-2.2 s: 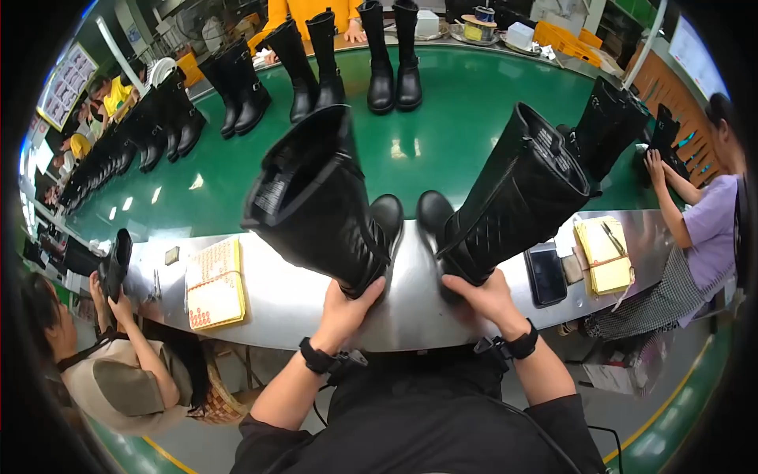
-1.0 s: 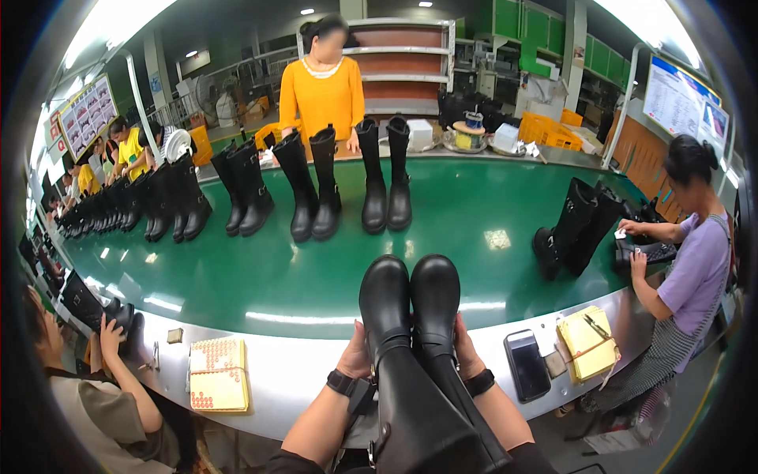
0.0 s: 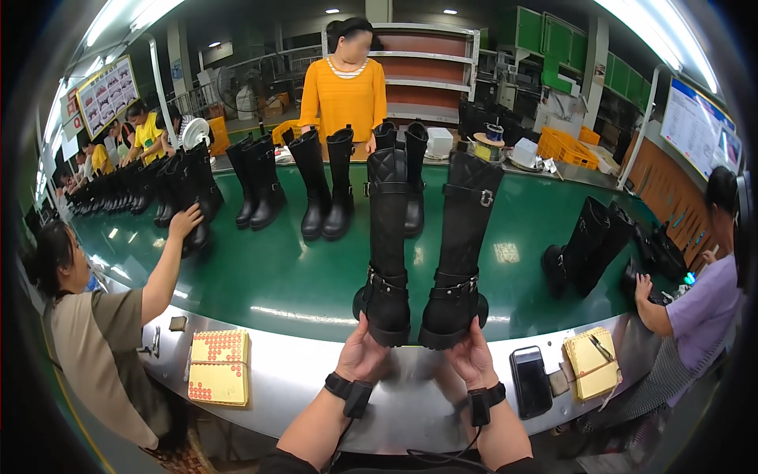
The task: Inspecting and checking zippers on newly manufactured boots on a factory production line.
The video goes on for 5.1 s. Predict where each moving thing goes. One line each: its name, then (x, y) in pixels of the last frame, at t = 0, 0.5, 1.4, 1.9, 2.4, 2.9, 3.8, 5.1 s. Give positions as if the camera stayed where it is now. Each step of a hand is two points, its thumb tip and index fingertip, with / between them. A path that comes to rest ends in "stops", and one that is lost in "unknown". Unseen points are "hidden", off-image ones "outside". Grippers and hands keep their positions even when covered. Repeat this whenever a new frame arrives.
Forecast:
tall black buckled boot: (386, 255) (394, 251) (403, 268) (487, 359) (517, 361) (526, 318) (499, 182) (480, 186)
tall black buckled boot: (459, 255) (452, 252) (450, 275) (484, 408) (513, 413) (511, 365) (476, 193) (454, 182)
left hand: (361, 313)/(383, 305) (363, 314)/(376, 302) (376, 313)/(406, 305) (414, 342)/(431, 347) (415, 343)/(427, 333) (421, 340)/(431, 325) (391, 331)/(400, 324) (386, 335)/(393, 335)
right hand: (476, 317)/(456, 309) (475, 317)/(457, 310) (452, 337)/(464, 301) (462, 351)/(441, 333) (490, 367)/(482, 335) (496, 358)/(504, 313) (472, 195)/(493, 196) (420, 272)/(421, 268)

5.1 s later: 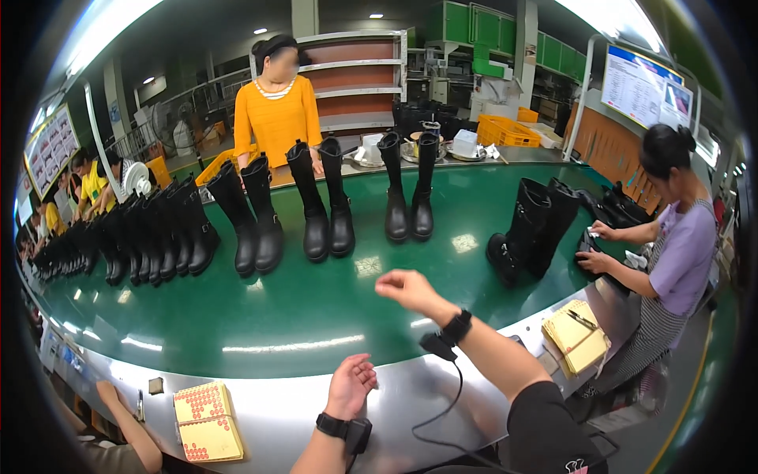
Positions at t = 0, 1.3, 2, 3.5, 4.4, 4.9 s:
right hand: (378, 289)/(378, 284) (386, 370)/(373, 371) stops

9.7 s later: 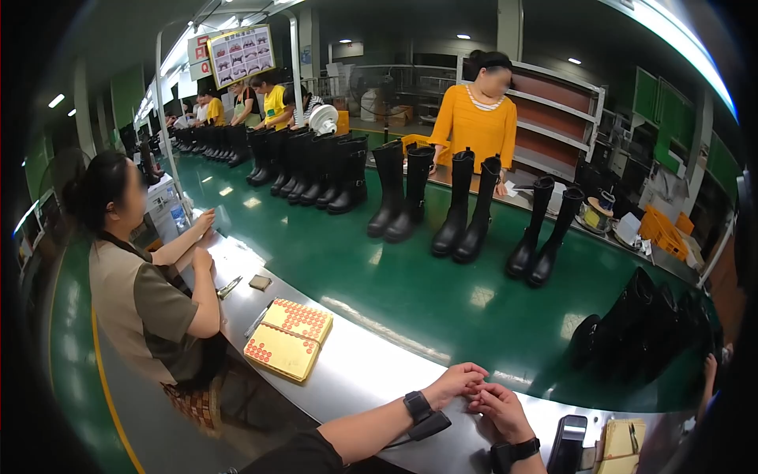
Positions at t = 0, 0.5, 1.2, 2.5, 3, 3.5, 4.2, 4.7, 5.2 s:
left hand: (480, 374)/(485, 374) (487, 374)/(492, 372) (446, 360)/(450, 359) unknown
right hand: (485, 392)/(478, 388) (492, 388)/(485, 386) (452, 382)/(443, 379) (459, 385)/(451, 380) (452, 383)/(445, 378) (449, 382)/(440, 377) (463, 385)/(458, 379) (463, 373)/(453, 372) (448, 379)/(440, 377)

